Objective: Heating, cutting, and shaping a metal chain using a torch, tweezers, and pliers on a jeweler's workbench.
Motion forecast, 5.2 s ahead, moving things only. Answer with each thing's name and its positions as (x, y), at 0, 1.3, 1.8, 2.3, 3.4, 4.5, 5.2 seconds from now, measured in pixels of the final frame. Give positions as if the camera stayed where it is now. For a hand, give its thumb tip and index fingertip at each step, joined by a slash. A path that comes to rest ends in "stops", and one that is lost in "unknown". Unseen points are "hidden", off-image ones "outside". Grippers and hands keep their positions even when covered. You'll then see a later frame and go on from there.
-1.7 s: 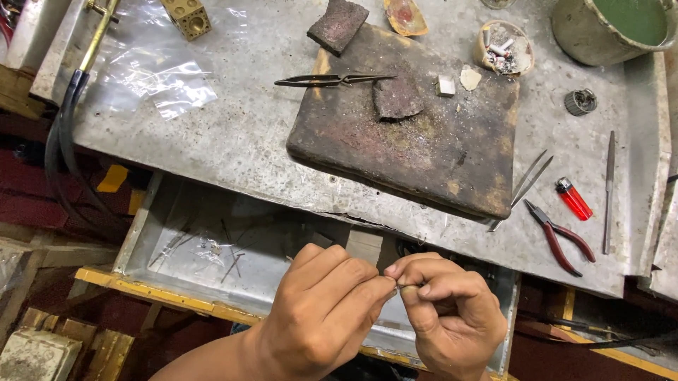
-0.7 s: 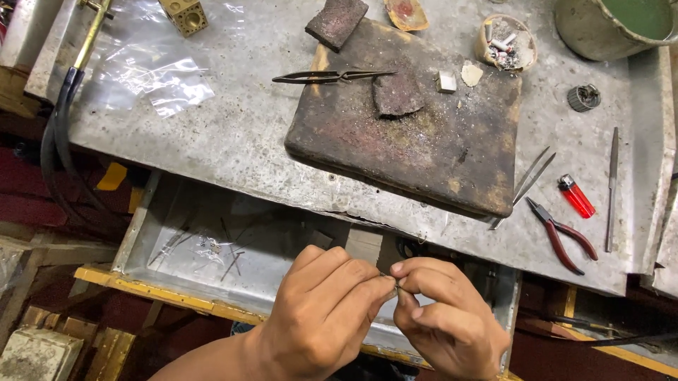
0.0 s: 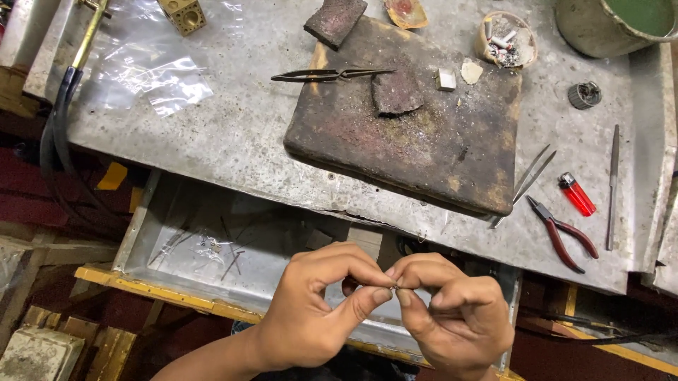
thin metal chain: (393, 287) (377, 280) (359, 297) (338, 332) outside (376, 361) (376, 354)
red-handled flat-nose pliers: hidden (446, 298) (446, 298) (446, 298) (435, 320) (383, 361) (381, 355)
left hand: (389, 292)/(387, 290) (376, 284)/(373, 290) (358, 292)/(353, 307) (332, 329)/(329, 335) outside outside (356, 373)/(361, 373)
right hand: (404, 295)/(446, 307) (438, 318)/(424, 292) outside (522, 377)/(520, 370) (443, 327)/(437, 311) (363, 352)/(357, 336) (368, 345)/(360, 333)

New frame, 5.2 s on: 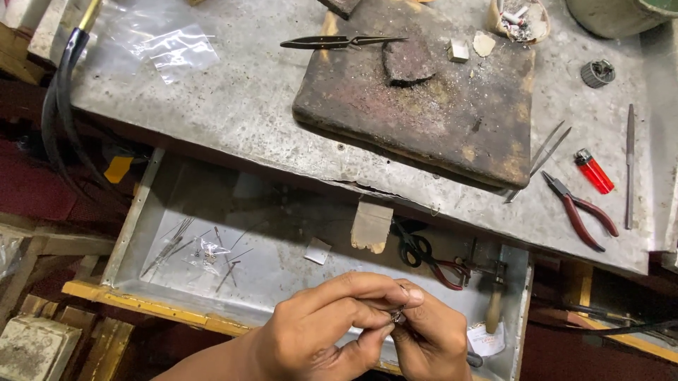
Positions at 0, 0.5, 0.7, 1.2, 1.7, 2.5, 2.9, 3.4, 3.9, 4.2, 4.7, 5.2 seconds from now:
thin metal chain: (397, 312) (396, 310) (397, 314) (402, 301) (406, 293) (410, 294) (413, 295) (414, 295) (412, 294) (414, 294) (408, 288) (407, 288)
left hand: (381, 322)/(384, 325) (380, 322)/(387, 318) (380, 324)/(387, 319) (389, 324)/(387, 323) (394, 332)/(395, 326) (402, 340)/(403, 332) (400, 344)/(399, 334) (404, 340)/(405, 332) (405, 343)/(398, 333) (404, 340)/(405, 330) (401, 340)/(400, 324) (392, 343)/(395, 326)
right hand: (386, 309)/(377, 298) (388, 309)/(379, 301) (395, 306)/(382, 304) (413, 311)/(392, 308) (405, 308)/(398, 304) (398, 314)/(395, 307) (400, 314)/(394, 308) (406, 314)/(396, 316) (406, 312)/(399, 315) (405, 313)/(395, 311) (412, 306)/(394, 294) (413, 308)/(396, 305)

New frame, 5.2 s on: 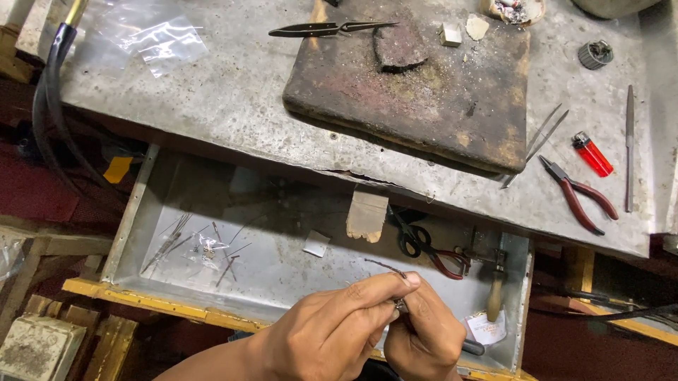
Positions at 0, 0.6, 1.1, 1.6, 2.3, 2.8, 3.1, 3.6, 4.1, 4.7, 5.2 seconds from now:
thin metal chain: (399, 274) (390, 300) (389, 304) (380, 294) (391, 226) (418, 156) (418, 144) (442, 66) (430, 50) (429, 59) (392, 138)
red-handled flat-nose pliers: (403, 307) (449, 326) (444, 324) (440, 309) (511, 271) (558, 201) (558, 186) (580, 107) (551, 83) (548, 87) (575, 111)
left hand: (381, 327)/(386, 311) (372, 305)/(381, 299) (375, 309)/(380, 304) (359, 291)/(367, 294) (308, 193)/(323, 196) (336, 117)/(333, 124) (334, 95)/(335, 106) (348, 16)/(357, 26) outside/(364, 13) (361, 8)/(361, 25) (301, 148)/(307, 134)
right hand: (407, 295)/(390, 292) (415, 318)/(421, 291) (396, 302)/(402, 300) (388, 297)/(392, 290) (452, 255)/(455, 248) (503, 184)/(500, 186) (505, 167)/(502, 170) (529, 102)/(527, 102) (507, 84)/(505, 84) (505, 90)/(507, 89) (510, 110)/(511, 117)

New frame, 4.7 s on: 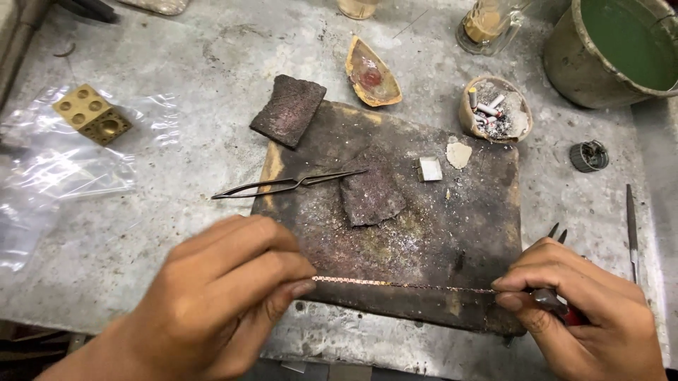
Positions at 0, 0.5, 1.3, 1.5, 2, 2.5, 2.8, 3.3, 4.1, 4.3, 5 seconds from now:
thin metal chain: (403, 285) outside outside outside outside outside outside outside outside outside outside
red-handled flat-nose pliers: (555, 305) outside outside outside outside outside outside outside outside outside outside
left hand: (302, 280)/(307, 280) outside outside outside outside outside outside outside outside outside outside
right hand: (500, 292)/(503, 289) outside outside outside outside outside outside outside outside outside outside

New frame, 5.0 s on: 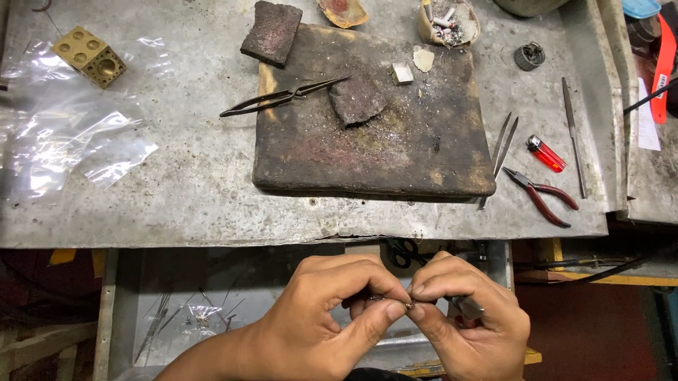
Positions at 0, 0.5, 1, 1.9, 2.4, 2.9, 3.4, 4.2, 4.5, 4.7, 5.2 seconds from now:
thin metal chain: (409, 306) (408, 300) (408, 294) (411, 294) (411, 293) (414, 293) (412, 292) (410, 292) (408, 289) (413, 289) (406, 305)
red-handled flat-nose pliers: (466, 310) (447, 297) (439, 293) (440, 294) (439, 292) (441, 292) (440, 291) (439, 290) (437, 288) (453, 289) (452, 306)
left hand: (402, 305)/(406, 304) (400, 296)/(402, 296) (402, 297)/(402, 291) (403, 293)/(406, 293) (405, 289)/(404, 293) (403, 286)/(405, 290) (404, 287)/(404, 291) (399, 286)/(402, 287) (399, 282)/(403, 286) (402, 285)/(407, 285) (391, 301)/(396, 299)
right hand: (407, 306)/(416, 296) (461, 258)/(450, 251) (478, 263)/(444, 255) (480, 279)/(441, 259) (473, 274)/(436, 257) (482, 273)/(446, 256) (475, 275)/(445, 258) (479, 274)/(440, 254) (478, 269)/(438, 251) (489, 265)/(454, 251) (408, 314)/(407, 298)

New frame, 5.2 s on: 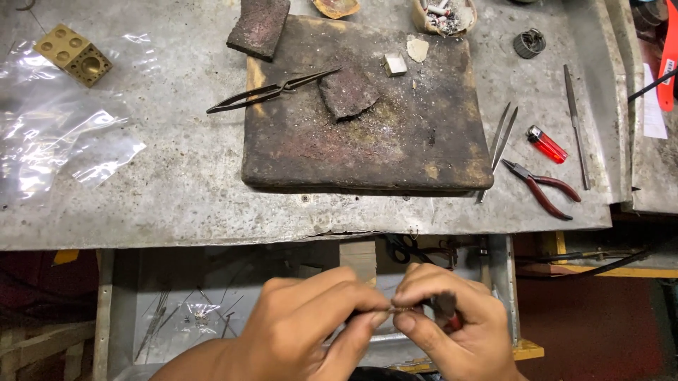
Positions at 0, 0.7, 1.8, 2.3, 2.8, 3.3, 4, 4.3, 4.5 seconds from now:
thin metal chain: (396, 309) (407, 275) (399, 283) (395, 276) (398, 280) (403, 281) (425, 281) (428, 280) (413, 282)
red-handled flat-nose pliers: (446, 309) (462, 291) (429, 281) (429, 283) (428, 283) (431, 282) (449, 284) (486, 290) (500, 291)
left hand: (379, 307)/(385, 304) (391, 282)/(392, 282) (397, 276)/(399, 282) (393, 273)/(396, 277) (396, 276)/(398, 280) (400, 276)/(402, 284) (426, 285)/(428, 276) (422, 263)/(417, 248) (380, 235)/(370, 217)
right hand: (399, 317)/(399, 301) (421, 273)/(423, 271) (471, 258)/(431, 246) (436, 259)/(424, 248) (460, 258)/(433, 253) (456, 253)/(436, 252) (475, 264)/(453, 252) (514, 268)/(491, 259) (522, 275)/(508, 266)

